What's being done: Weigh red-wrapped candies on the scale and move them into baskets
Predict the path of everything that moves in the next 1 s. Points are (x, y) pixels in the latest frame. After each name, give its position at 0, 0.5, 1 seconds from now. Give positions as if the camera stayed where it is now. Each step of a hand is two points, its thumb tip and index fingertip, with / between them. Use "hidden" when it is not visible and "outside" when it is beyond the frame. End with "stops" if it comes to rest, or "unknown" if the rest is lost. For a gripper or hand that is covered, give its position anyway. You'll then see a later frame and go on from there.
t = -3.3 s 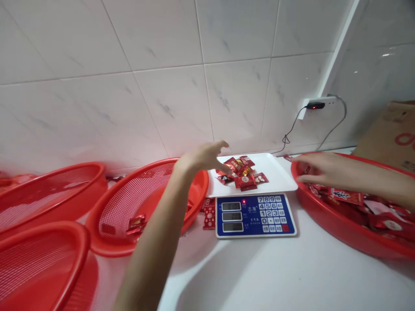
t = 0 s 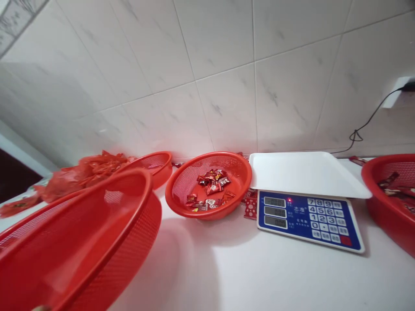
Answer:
red plastic mesh basket: hidden (199, 168) (210, 175)
bunch of red-wrapped candies: hidden (402, 200) (391, 152)

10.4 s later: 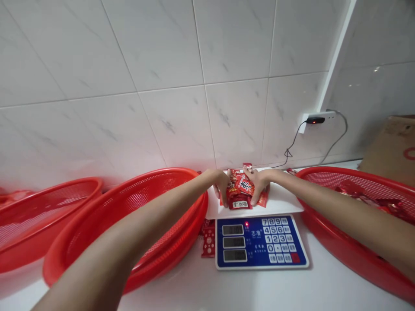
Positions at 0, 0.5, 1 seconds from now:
bunch of red-wrapped candies: (239, 187) (240, 185) (189, 168)
right hand: (252, 212)/(242, 169) (240, 197)/(236, 186) (191, 186)/(190, 173)

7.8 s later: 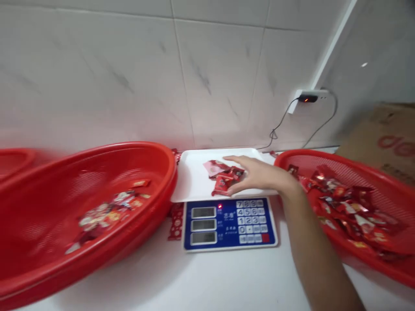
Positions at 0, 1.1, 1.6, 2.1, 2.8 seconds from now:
handful of red and pink candies: (224, 177) (213, 175) stops
right hand: (226, 194)/(221, 157) (321, 218)/(305, 195) unknown

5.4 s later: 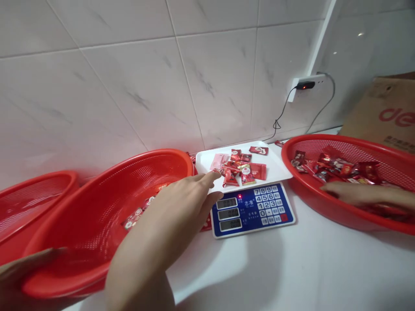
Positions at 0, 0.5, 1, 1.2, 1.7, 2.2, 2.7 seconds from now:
handful of red-wrapped candies: hidden hidden hidden (312, 147) (262, 136) (269, 138) (245, 154)
left hand: (217, 190)/(222, 183) (212, 191)/(213, 176) (198, 178)/(197, 177) (201, 178)/(202, 179) (196, 183)/(193, 173) (193, 185)/(192, 175) (193, 183)/(190, 173)

